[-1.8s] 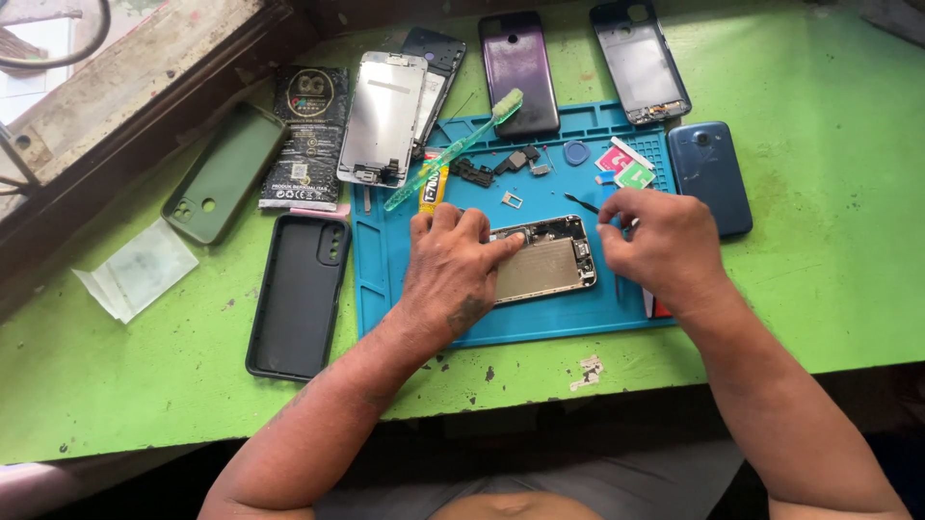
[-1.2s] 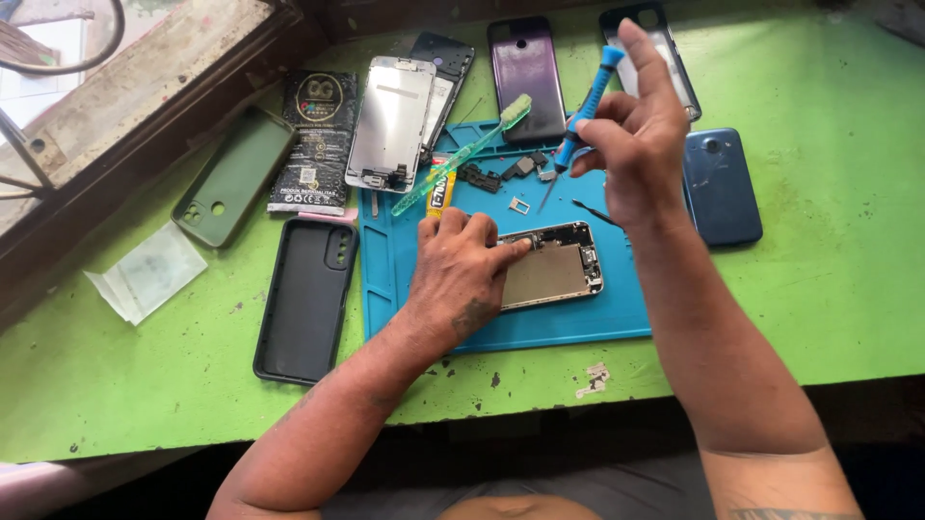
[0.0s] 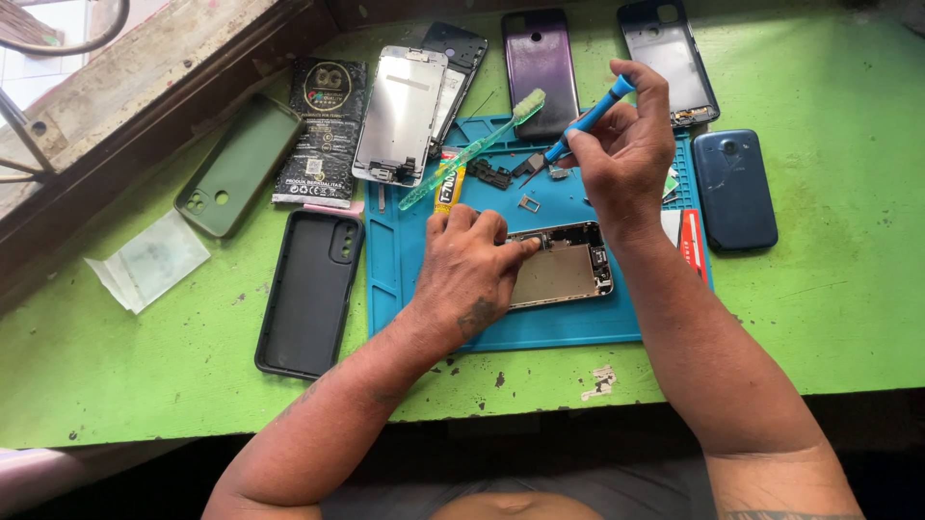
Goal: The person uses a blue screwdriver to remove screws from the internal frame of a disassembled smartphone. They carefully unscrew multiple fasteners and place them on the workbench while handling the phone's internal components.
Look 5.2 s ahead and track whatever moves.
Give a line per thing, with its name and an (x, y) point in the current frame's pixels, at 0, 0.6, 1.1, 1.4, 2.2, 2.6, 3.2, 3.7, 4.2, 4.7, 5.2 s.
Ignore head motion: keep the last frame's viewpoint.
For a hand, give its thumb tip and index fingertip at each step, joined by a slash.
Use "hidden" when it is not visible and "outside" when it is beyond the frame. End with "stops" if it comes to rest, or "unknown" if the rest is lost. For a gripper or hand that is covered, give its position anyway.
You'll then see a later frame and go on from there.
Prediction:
blue screwdriver: (577, 130) (589, 139) (576, 150) (576, 149) (574, 150) (589, 143) (595, 149) (594, 157) (590, 159) (589, 162) (588, 168)
left hand: (523, 258)/(537, 245) (521, 247)/(518, 230) (516, 234)/(512, 214) (514, 231)/(513, 217) (514, 226)/(511, 222) (509, 225)/(503, 225) stops
right hand: (574, 134)/(610, 67) (597, 134)/(622, 70) (581, 145)/(603, 84) (582, 145)/(605, 83) (582, 147)/(604, 85) (595, 138)/(629, 72) (594, 155)/(647, 78) (590, 162)/(652, 89) (585, 163)/(645, 90) (575, 168)/(639, 95) (571, 176)/(640, 104)

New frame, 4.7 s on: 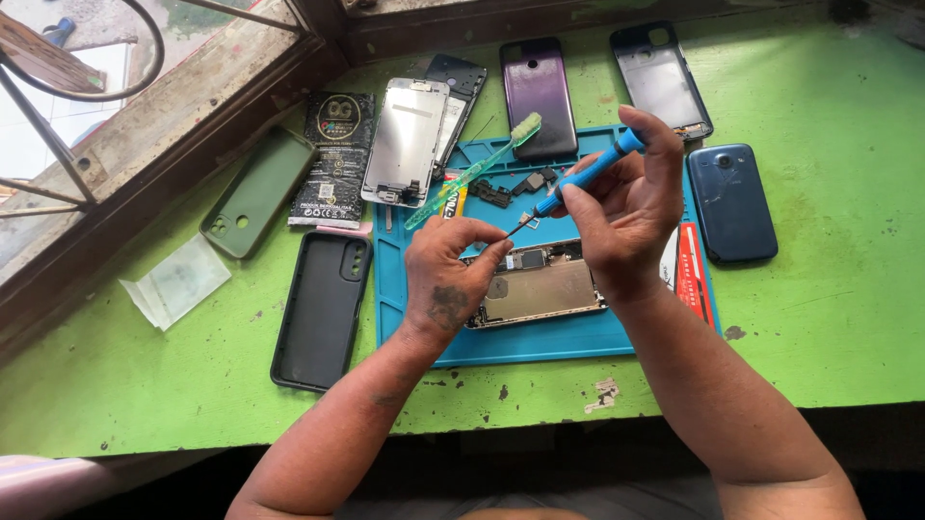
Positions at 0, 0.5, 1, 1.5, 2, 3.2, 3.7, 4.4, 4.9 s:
blue screwdriver: (577, 182) (575, 187) (589, 178) (620, 193) (617, 192) (604, 200) (590, 209) (584, 212) (583, 213)
left hand: (508, 242)/(502, 240) (507, 240)/(501, 240) (511, 248)/(501, 236) (540, 270)/(531, 255) (542, 259)/(529, 261) (537, 255)/(524, 263) stops
right hand: (567, 187)/(621, 118) (563, 195)/(622, 127) (581, 183)/(646, 112) (613, 197)/(670, 134) (606, 199)/(658, 135) (592, 208)/(636, 143) (580, 216)/(615, 156) (579, 218)/(609, 157) (575, 223)/(601, 168)

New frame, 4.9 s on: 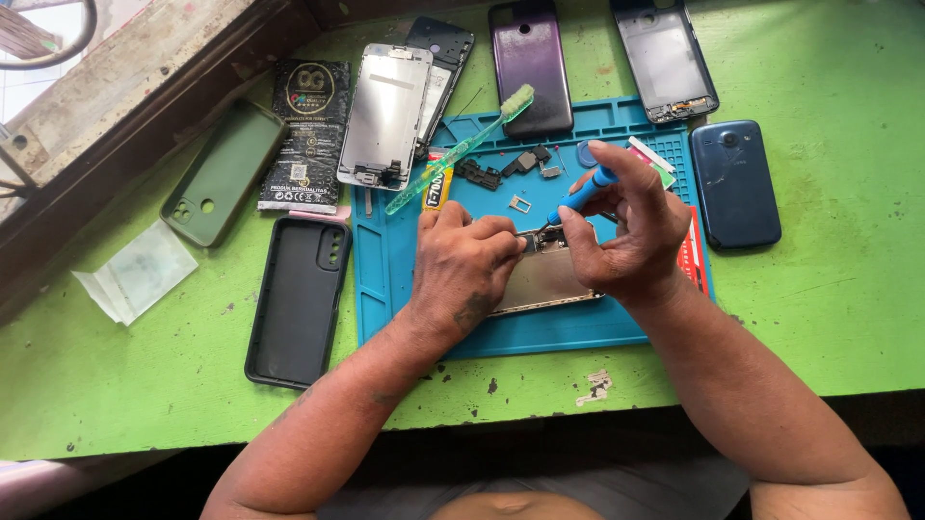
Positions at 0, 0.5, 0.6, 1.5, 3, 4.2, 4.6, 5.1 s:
blue screwdriver: (578, 198) (568, 214) (569, 215) (554, 222) stops
right hand: (569, 208)/(598, 149) (563, 214)/(579, 170) (562, 213)/(578, 173) (553, 218)/(550, 190) (547, 217)/(539, 196) (556, 207)/(528, 194) (553, 211)/(534, 197) (554, 210)/(548, 195)

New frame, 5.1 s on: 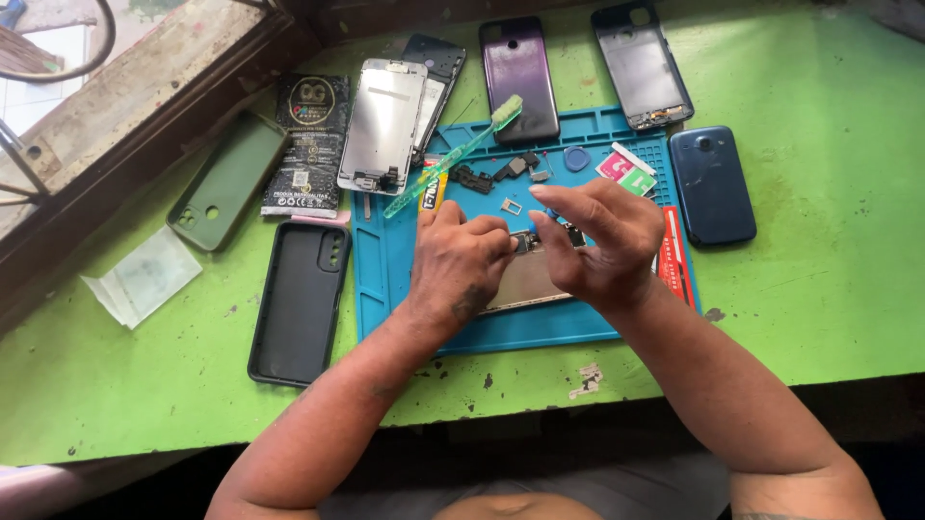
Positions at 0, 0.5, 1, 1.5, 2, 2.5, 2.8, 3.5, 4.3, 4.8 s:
blue screwdriver: (542, 220) (538, 220) (540, 220) (546, 220) (542, 221) (540, 225) (542, 222) (580, 188) (593, 171) (592, 170)
left hand: (518, 243)/(504, 253) (518, 248)/(503, 253) (517, 248)/(502, 253) (518, 248)/(503, 255) (515, 248)/(502, 254) (516, 251)/(503, 254) (516, 250)/(503, 254) (519, 248)/(505, 255) (513, 230)/(506, 218) (521, 224)/(511, 212)
right hand: (541, 207)/(535, 192) (544, 208)/(527, 189) (536, 209)/(530, 191) (539, 213)/(530, 195) (542, 217)/(528, 202) (539, 214)/(526, 196) (552, 210)/(534, 191) (597, 179)/(610, 133) (624, 153)/(662, 99) (619, 155)/(657, 99)

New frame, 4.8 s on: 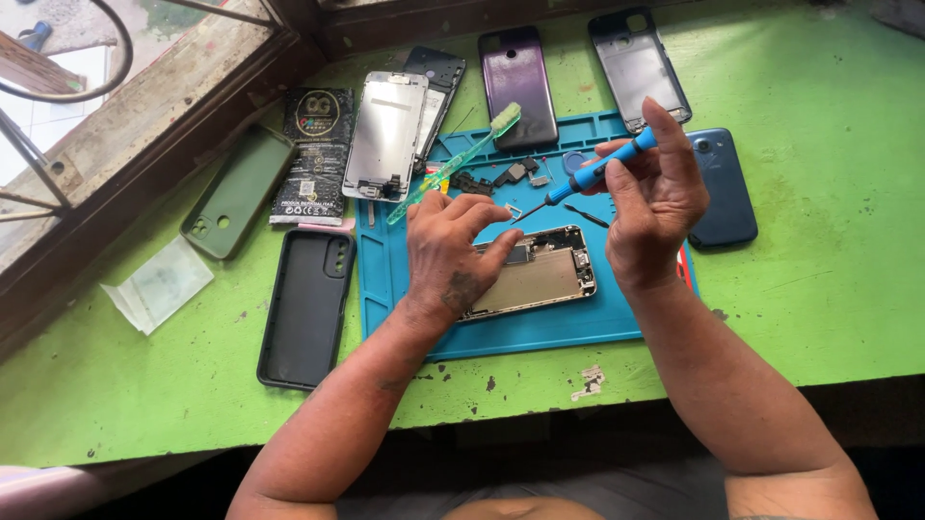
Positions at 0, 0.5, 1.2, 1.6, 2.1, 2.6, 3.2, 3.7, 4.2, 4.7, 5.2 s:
blue screwdriver: (590, 175) (605, 164) (617, 157) (615, 157) (614, 156) (614, 155) (594, 170) (592, 171) (592, 171) (590, 170) (603, 170)
left hand: (521, 228)/(510, 217) (505, 220)/(495, 223) (494, 224)/(488, 221) (488, 222)/(490, 216) (486, 219)/(489, 211) (494, 222)/(495, 214) (525, 230)/(521, 215) stops
right hand: (615, 159)/(651, 104) (630, 149)/(666, 94) (640, 141)/(666, 85) (639, 141)/(663, 86) (636, 139)/(660, 86) (639, 139)/(660, 83) (627, 146)/(651, 98) (624, 147)/(650, 98) (624, 148)/(649, 100) (623, 148)/(647, 99) (638, 147)/(678, 94)

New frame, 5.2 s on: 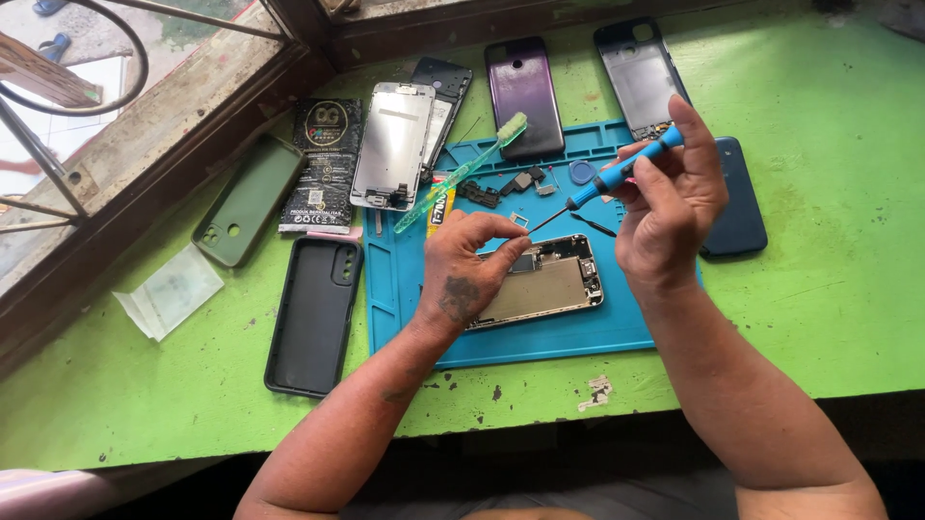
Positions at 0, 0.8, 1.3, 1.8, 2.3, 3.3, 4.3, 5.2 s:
blue screwdriver: (608, 179) (605, 184) (596, 198) (601, 191) (608, 189) (605, 191) (597, 199) (627, 181)
left hand: (528, 237)/(525, 231) (527, 240)/(522, 232) (521, 238)/(518, 232) (526, 239)/(520, 235) (523, 239)/(520, 234) (527, 241)/(522, 235) (524, 243)/(522, 240) (529, 267)/(512, 238)
right hand: (644, 156)/(684, 104) (632, 165)/(675, 108) (615, 186)/(658, 133) (625, 174)/(670, 122) (635, 171)/(683, 119) (631, 172)/(677, 119) (622, 185)/(659, 132) (655, 164)/(706, 102)

